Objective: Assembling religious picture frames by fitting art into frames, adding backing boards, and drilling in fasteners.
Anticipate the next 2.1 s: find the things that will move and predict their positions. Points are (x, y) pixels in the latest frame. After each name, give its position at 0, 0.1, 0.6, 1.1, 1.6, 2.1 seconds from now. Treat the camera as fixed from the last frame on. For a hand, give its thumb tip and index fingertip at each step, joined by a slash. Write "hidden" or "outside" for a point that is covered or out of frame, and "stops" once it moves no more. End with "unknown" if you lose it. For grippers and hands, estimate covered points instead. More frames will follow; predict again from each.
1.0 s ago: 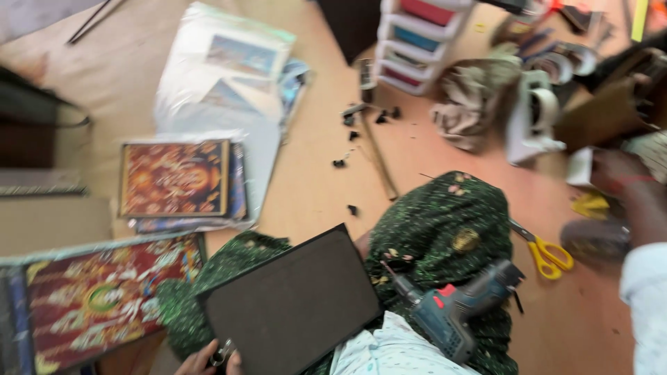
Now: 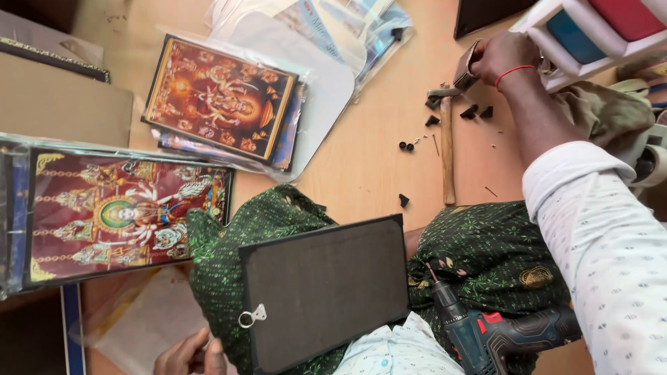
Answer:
black picture frame with dark backing board: (326, 292) (326, 292) (326, 292) (326, 292) (312, 267) (305, 263)
left hand: (212, 339)/(200, 336) (217, 348)/(204, 342) (235, 355)/(219, 340) outside/(247, 370) (234, 374)/(214, 360) (234, 372)/(214, 361)
right hand: (471, 71)/(470, 62) (473, 75)/(469, 62) (470, 63)/(467, 69) (312, 325)/(309, 316) (272, 327)/(271, 324) (240, 350)/(233, 346)

